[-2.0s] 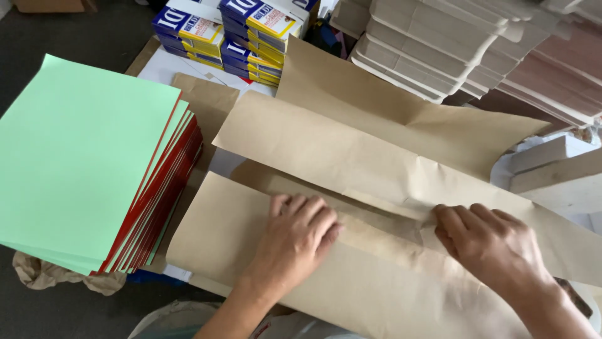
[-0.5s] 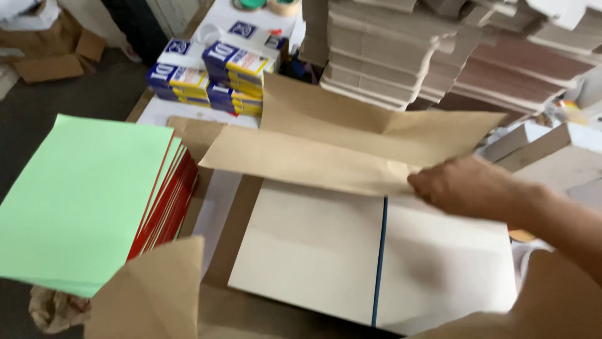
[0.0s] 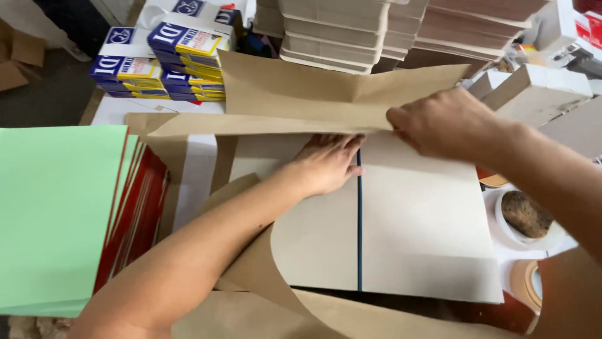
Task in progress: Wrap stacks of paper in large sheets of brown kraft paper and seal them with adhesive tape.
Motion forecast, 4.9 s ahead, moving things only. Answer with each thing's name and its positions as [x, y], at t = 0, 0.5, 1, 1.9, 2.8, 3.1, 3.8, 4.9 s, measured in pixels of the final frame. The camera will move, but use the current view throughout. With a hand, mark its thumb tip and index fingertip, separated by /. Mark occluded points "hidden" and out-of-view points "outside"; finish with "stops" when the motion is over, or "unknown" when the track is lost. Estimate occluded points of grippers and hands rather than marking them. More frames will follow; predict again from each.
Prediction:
large brown kraft wrapping sheet: [301, 124] [316, 154] [332, 332] [334, 327] [319, 332] [330, 336] [356, 149] [356, 149]
blue paper stack with grey top: [310, 226] [310, 226] [310, 226] [310, 226] [310, 226] [310, 226] [310, 226] [294, 227]
blue paper stack with grey top: [428, 221] [428, 221] [428, 221] [428, 221] [428, 221] [428, 221] [428, 221] [425, 249]
scrap of brown tape: hidden hidden hidden hidden [492, 293] [491, 254] [507, 255] [507, 255]
left hand: [364, 175]/[361, 136] outside outside outside outside outside [286, 198]/[277, 173] [234, 157]/[247, 150]
right hand: [398, 132]/[408, 128] [384, 184]/[392, 172] [384, 166]/[392, 160] unknown

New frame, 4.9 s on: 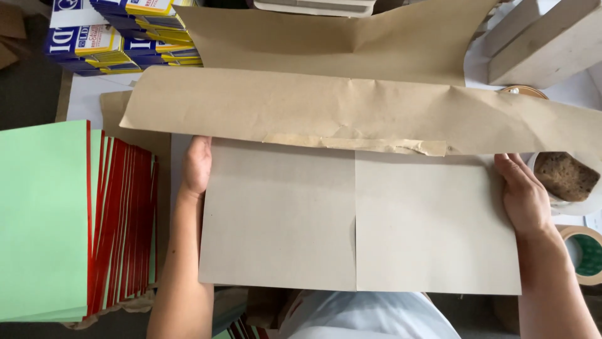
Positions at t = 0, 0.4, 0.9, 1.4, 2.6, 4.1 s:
large brown kraft wrapping sheet: [348, 111] [348, 111] [319, 106] [271, 67] [285, 105] [323, 119]
blue paper stack with grey top: [279, 215] [281, 214] [269, 205] stops
blue paper stack with grey top: [435, 221] [439, 219] [410, 215] stops
left hand: [205, 135]/[221, 123] [204, 132]/[221, 121] [180, 118]/[96, 110] [171, 71]/[154, 78] [370, 159]/[355, 122] [362, 177]/[349, 180]
right hand: [504, 170]/[499, 154] [493, 153]/[495, 131] [450, 149]/[476, 114] [363, 70]/[382, 56] [384, 109]/[394, 102] [380, 157]/[371, 146]

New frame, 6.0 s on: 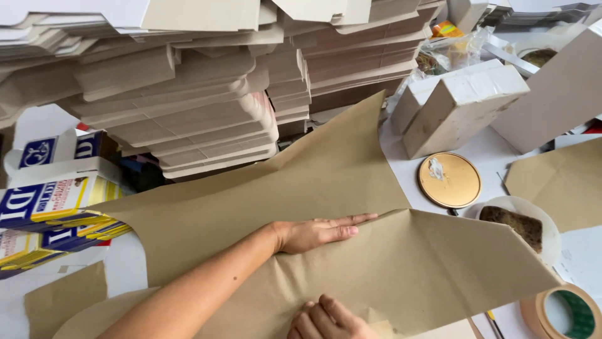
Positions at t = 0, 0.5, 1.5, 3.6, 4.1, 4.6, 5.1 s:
large brown kraft wrapping sheet: [362, 273] [350, 282] [328, 314] [180, 322] outside [252, 275] [298, 301]
left hand: [355, 231]/[373, 217] [355, 242]/[372, 215] [382, 267]/[388, 217] unknown

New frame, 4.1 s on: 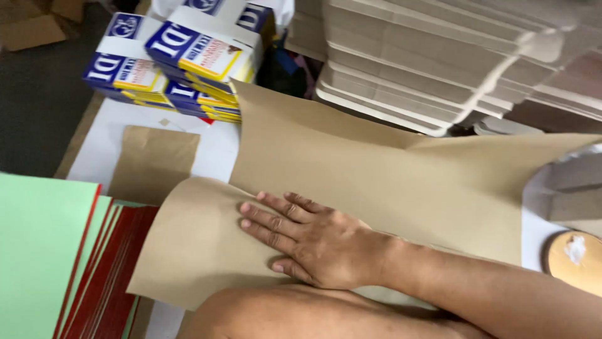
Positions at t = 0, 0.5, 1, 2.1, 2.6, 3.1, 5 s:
large brown kraft wrapping sheet: [245, 259] [369, 261] [410, 324] [345, 248] outside outside outside
right hand: [278, 265]/[252, 216] [466, 296]/[452, 240] outside/[484, 305] [471, 305]/[476, 271] unknown

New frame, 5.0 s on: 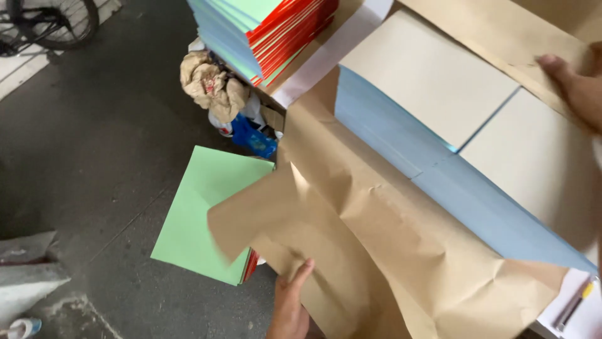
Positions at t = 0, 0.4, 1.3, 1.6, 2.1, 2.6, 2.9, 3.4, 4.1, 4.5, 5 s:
large brown kraft wrapping sheet: [386, 245] [395, 219] [381, 227] [396, 220] [463, 171] [480, 157] [489, 105] [479, 27] [465, 96] [458, 105] [439, 110]
left hand: [311, 265]/[308, 250] [317, 252]/[325, 247] [305, 236]/[309, 229] [333, 176]/[337, 167] outside/[533, 17] [512, 15]/[522, 38] outside outside [482, 20]/[475, 8] [460, 41]/[449, 40] [369, 22]/[363, 14]

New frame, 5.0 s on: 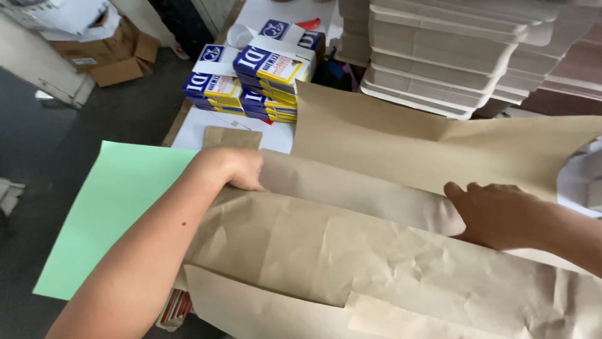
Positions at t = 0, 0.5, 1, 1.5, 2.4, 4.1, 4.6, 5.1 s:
large brown kraft wrapping sheet: [376, 264] [372, 261] [384, 266] [403, 267] [415, 268] [389, 276] [385, 279] [371, 289]
left hand: [262, 193]/[253, 179] [258, 162]/[247, 137] outside/[366, 298] [397, 266]/[389, 212] [398, 238]/[387, 222] unknown
right hand: [448, 239]/[460, 198] [459, 233]/[459, 200] [451, 234]/[454, 196] [442, 236]/[451, 196] [429, 239]/[437, 198] [442, 257]/[436, 187] [445, 263]/[412, 222] [420, 267]/[402, 243]

